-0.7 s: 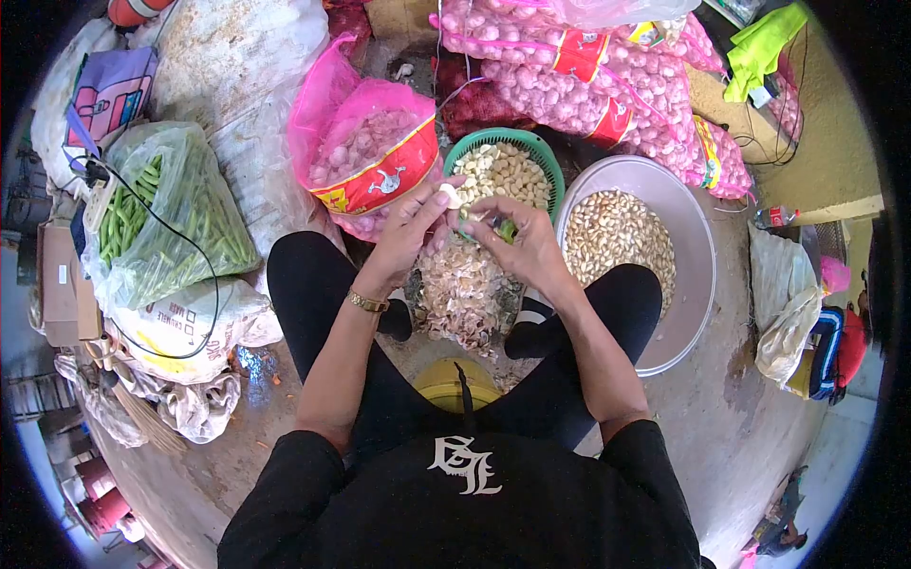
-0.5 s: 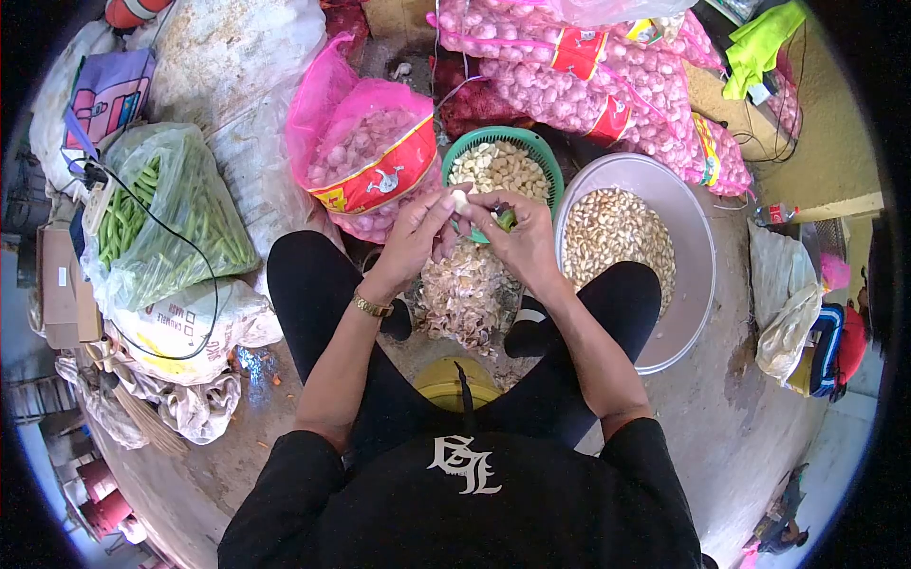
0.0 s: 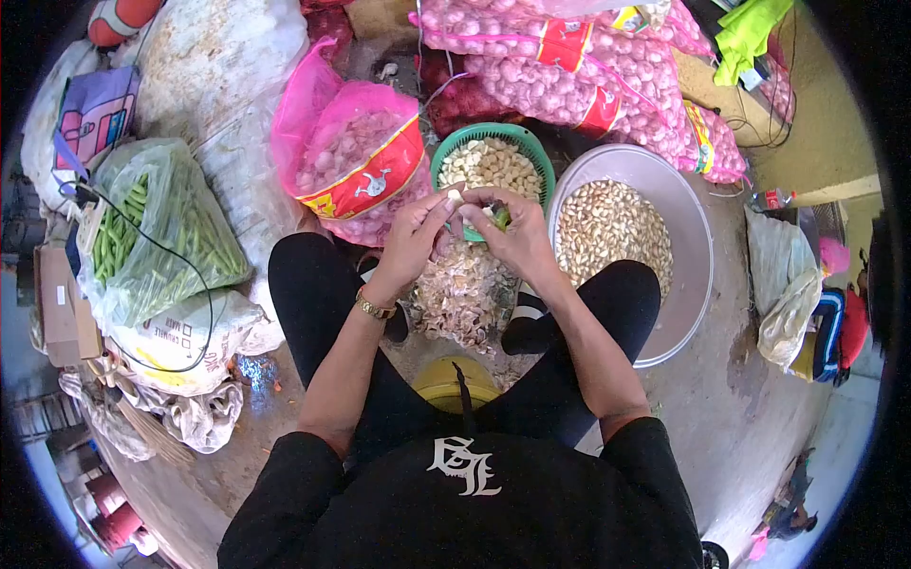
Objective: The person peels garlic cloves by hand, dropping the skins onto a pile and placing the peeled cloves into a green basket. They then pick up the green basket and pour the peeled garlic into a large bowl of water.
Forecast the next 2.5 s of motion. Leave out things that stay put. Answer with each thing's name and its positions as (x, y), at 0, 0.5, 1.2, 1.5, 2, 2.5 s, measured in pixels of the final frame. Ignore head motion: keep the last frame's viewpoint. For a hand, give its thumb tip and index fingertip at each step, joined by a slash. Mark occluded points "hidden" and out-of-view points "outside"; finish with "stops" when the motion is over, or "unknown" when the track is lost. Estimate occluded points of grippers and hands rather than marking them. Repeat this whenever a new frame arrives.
small knife with yellow-green handle: (500, 219) (532, 231) (658, 254) (623, 309) (601, 305) (595, 309)
left hand: (450, 201)/(464, 190) (474, 207)/(470, 183) (610, 241)/(609, 241) (587, 262)/(586, 261) (582, 270)/(589, 268) (590, 245)/(587, 247)
right hand: (467, 207)/(470, 201) (520, 171)/(522, 172) (642, 219)/(638, 226) (626, 280)/(625, 288) (601, 279)/(601, 286) (596, 289)/(604, 287)

